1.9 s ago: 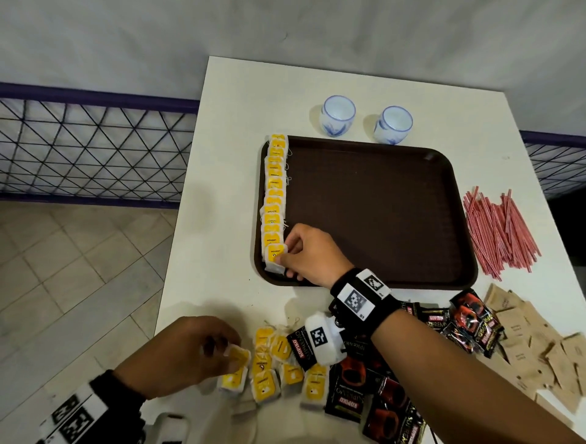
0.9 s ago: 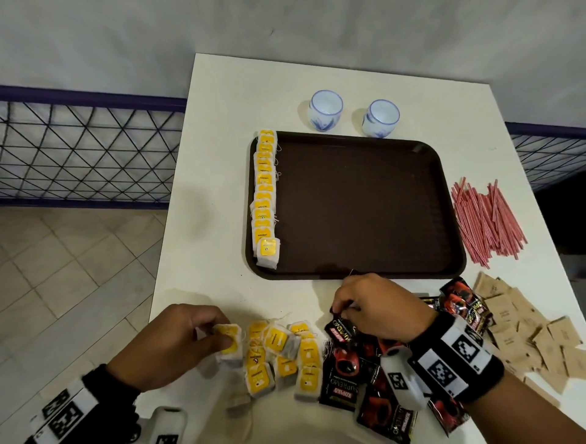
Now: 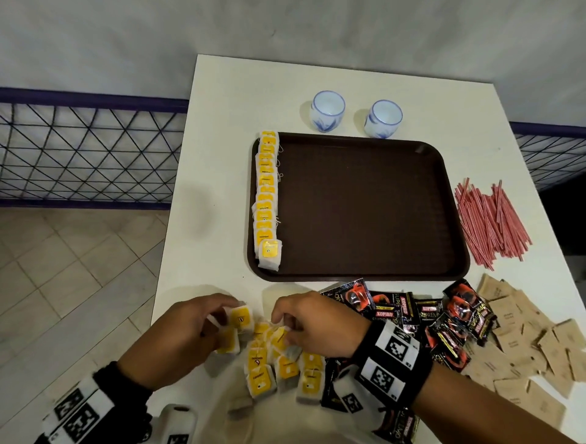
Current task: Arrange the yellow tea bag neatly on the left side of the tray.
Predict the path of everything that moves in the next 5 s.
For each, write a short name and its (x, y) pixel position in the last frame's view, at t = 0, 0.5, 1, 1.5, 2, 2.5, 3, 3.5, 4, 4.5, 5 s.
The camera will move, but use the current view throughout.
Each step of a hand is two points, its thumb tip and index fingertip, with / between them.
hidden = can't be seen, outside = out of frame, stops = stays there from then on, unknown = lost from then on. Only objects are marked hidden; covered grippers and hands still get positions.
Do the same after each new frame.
yellow tea bag: (240, 318) (240, 279) (286, 161) (288, 140) (287, 131) stops
yellow tea bag: (280, 339) (306, 312) (312, 285) (320, 252) (307, 185) (290, 150) (288, 149) (287, 144) stops
yellow tea bag: (229, 341) (229, 341) (229, 341) (229, 341) (229, 341) (229, 341) (243, 309) (249, 316) (253, 310) (250, 303) (282, 233)
yellow tea bag: hidden hidden hidden hidden hidden hidden hidden (312, 359) (311, 359) (310, 361) (327, 357)
left hand: (220, 339)/(244, 311) (240, 275)/(237, 278) (288, 155)/(289, 154) (290, 131)/(291, 129) (278, 128)/(275, 123) (231, 308)/(237, 289) (252, 330)/(254, 301) (251, 336)/(251, 303) (243, 318)/(258, 296) (256, 308)/(255, 305) (279, 235)/(276, 231)
right hand: (287, 335)/(272, 321) (304, 313)/(303, 312) (312, 280)/(316, 280) (322, 245)/(323, 245) (312, 179)/(313, 177) (292, 145)/(296, 140) (295, 156)/(305, 157) (311, 339)/(308, 330) (312, 383)/(314, 362) (319, 399)/(314, 371) (337, 361)/(337, 359)

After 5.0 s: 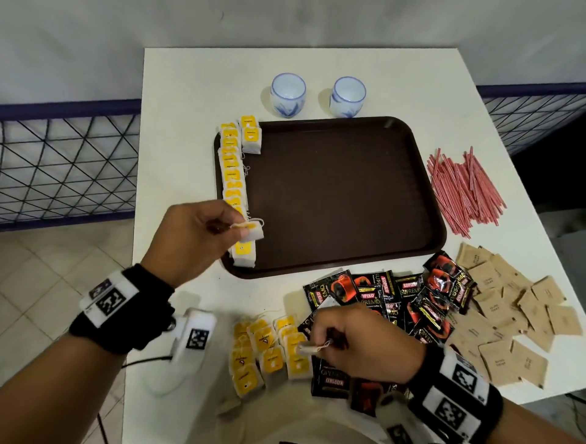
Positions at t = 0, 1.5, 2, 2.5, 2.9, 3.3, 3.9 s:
yellow tea bag: (250, 229) (254, 139) stops
yellow tea bag: (309, 348) (255, 156) stops
left hand: (247, 232)/(242, 228) (245, 132)/(246, 131) (240, 164)/(242, 162) (247, 219)/(251, 215) (253, 269)/(255, 270) (267, 332)/(252, 332) (265, 339)/(275, 323)
right hand: (320, 350)/(319, 349) (259, 151)/(264, 147) (254, 150)/(262, 145) (253, 147)/(262, 144) (288, 202)/(296, 206) (302, 334)/(307, 322) (296, 350)/(305, 343)

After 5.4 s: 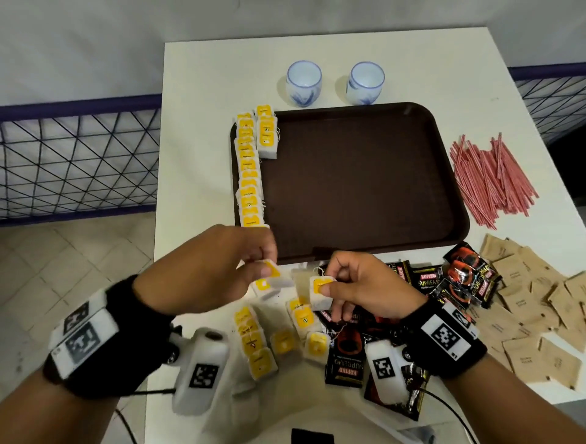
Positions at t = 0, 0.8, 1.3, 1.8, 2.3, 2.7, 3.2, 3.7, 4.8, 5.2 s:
yellow tea bag: (271, 270) (270, 161) (271, 146) (269, 142) (267, 142) (267, 142) (267, 142) (267, 142) hidden hidden
yellow tea bag: (321, 291) (290, 181) (276, 166) (269, 158) (268, 160) (269, 158) (269, 158) (269, 158) (269, 158) hidden
yellow tea bag: (264, 287) (265, 282) (265, 282) (265, 282) (265, 282) (265, 282) (265, 281) (272, 269) (272, 176) (272, 167)
yellow tea bag: (306, 320) (306, 320) (306, 320) (306, 320) (306, 320) (306, 320) (306, 320) (300, 317) (302, 235) (285, 205)
left hand: (274, 273)/(273, 269) (270, 153)/(275, 152) (271, 142)/(278, 137) (269, 131)/(277, 131) (268, 125)/(269, 122) (257, 224)/(240, 238) (268, 284)/(252, 289) (273, 273)/(263, 272) (269, 167)/(269, 169) (270, 156)/(267, 158)
right hand: (321, 287)/(331, 283) (288, 178)/(295, 173) (275, 164)/(282, 159) (269, 157)/(275, 154) (266, 158)/(280, 148) (308, 250)/(315, 252) (301, 314)/(302, 289) (296, 321)/(295, 304) (304, 233)/(305, 233) (289, 202)/(288, 203)

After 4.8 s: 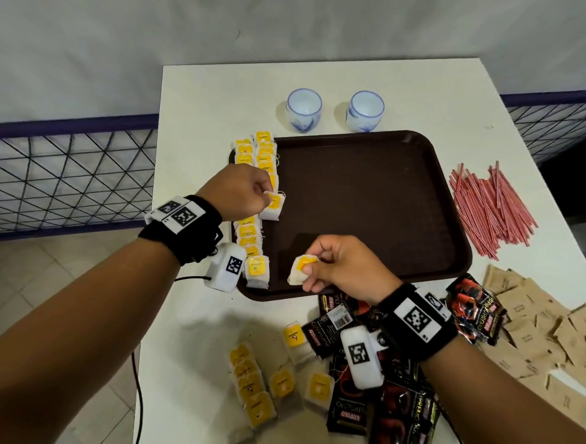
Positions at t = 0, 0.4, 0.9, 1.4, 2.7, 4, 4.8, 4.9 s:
yellow tea bag: (272, 205) (271, 195) (270, 190) (269, 192) (269, 192) hidden hidden hidden
yellow tea bag: (303, 268) (285, 235) (272, 212) (270, 209) (270, 212) hidden hidden hidden
yellow tea bag: (282, 385) (282, 385) (282, 385) (282, 385) hidden (274, 223) (276, 224) (272, 220)
yellow tea bag: (296, 339) (296, 339) (296, 339) (296, 339) (295, 332) (299, 327) (302, 332) (303, 331)
left hand: (269, 196)/(268, 198) (270, 185)/(267, 186) (266, 184)/(263, 182) (266, 181)/(264, 174) (288, 372)/(280, 362) (276, 214)/(280, 212) (270, 232)/(268, 223) (267, 255)/(265, 246)
right hand: (305, 267)/(306, 266) (289, 233)/(288, 233) (278, 209)/(280, 205) (274, 201)/(280, 196) (296, 345)/(294, 318) (301, 335)/(296, 307) (311, 340)/(298, 308) (311, 340)/(296, 315)

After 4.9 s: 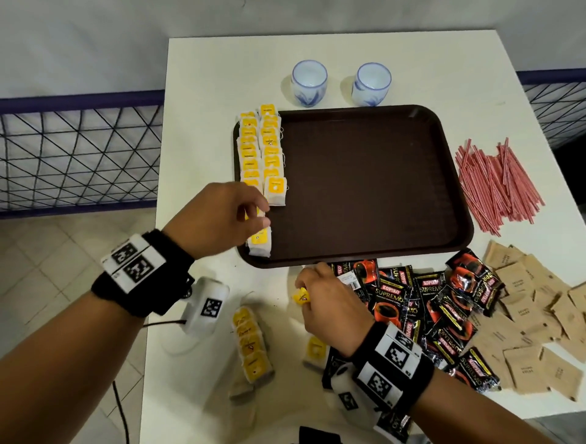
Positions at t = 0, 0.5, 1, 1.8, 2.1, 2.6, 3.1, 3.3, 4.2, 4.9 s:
yellow tea bag: (301, 296) (301, 267) (288, 210) (273, 199) (273, 199) hidden hidden hidden hidden hidden
yellow tea bag: (243, 317) (242, 317) (241, 317) (249, 312) (251, 276) (270, 220) (280, 214) (280, 211) (278, 211) (275, 201)
yellow tea bag: (317, 351) (317, 351) (317, 351) (317, 351) (317, 351) (315, 348) (319, 344) (322, 334) (300, 237) (281, 220)
left hand: (268, 222)/(267, 214) (245, 317)/(253, 306) (233, 330)/(256, 321) (250, 308)/(255, 310) (254, 281)/(267, 277) (267, 217)/(285, 215) (282, 209)/(294, 205) (278, 210)/(288, 200) (278, 210)/(286, 205) (253, 289)/(258, 284)
right hand: (309, 306)/(296, 283) (304, 264)/(312, 261) (297, 206)/(296, 199) (277, 195)/(284, 190) (309, 289)/(313, 288) (306, 357)/(322, 330) (318, 347)/(322, 346) (321, 334)/(327, 329) (299, 239)/(300, 238) (284, 218)/(286, 211)

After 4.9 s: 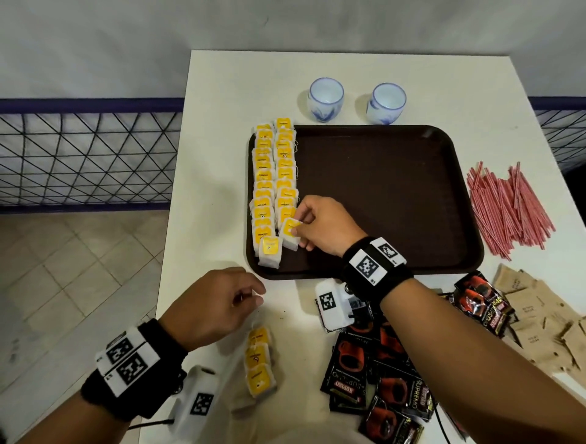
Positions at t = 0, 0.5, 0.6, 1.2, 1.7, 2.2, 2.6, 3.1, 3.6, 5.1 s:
yellow tea bag: (258, 336) (258, 336) (259, 337) (284, 323) (323, 291) (324, 270) (319, 264) (301, 251) (292, 251) (289, 245)
yellow tea bag: (257, 355) (257, 355) (257, 355) (279, 346) (295, 310) (296, 249) (295, 248) (293, 232) (290, 231) (289, 228)
yellow tea bag: (261, 380) (261, 380) (261, 380) (261, 380) (261, 380) (261, 380) (261, 380) (261, 380) (261, 380) (278, 369)
left hand: (261, 301)/(266, 296) (260, 322)/(257, 320) (267, 337)/(254, 328) (277, 340)/(282, 318) (299, 318)/(307, 299) (302, 242)/(301, 241) (302, 242)/(294, 237) (294, 233)/(294, 223) (288, 231)/(290, 228) (273, 379)/(267, 372)
right hand: (295, 230)/(297, 223) (298, 250)/(309, 244) (309, 290)/(319, 288) (309, 348)/(315, 342) (322, 298)/(330, 302) (328, 270)/(330, 274) (324, 264)/(326, 267) (304, 250)/(306, 253) (295, 250)/(300, 248) (288, 359)/(289, 349)

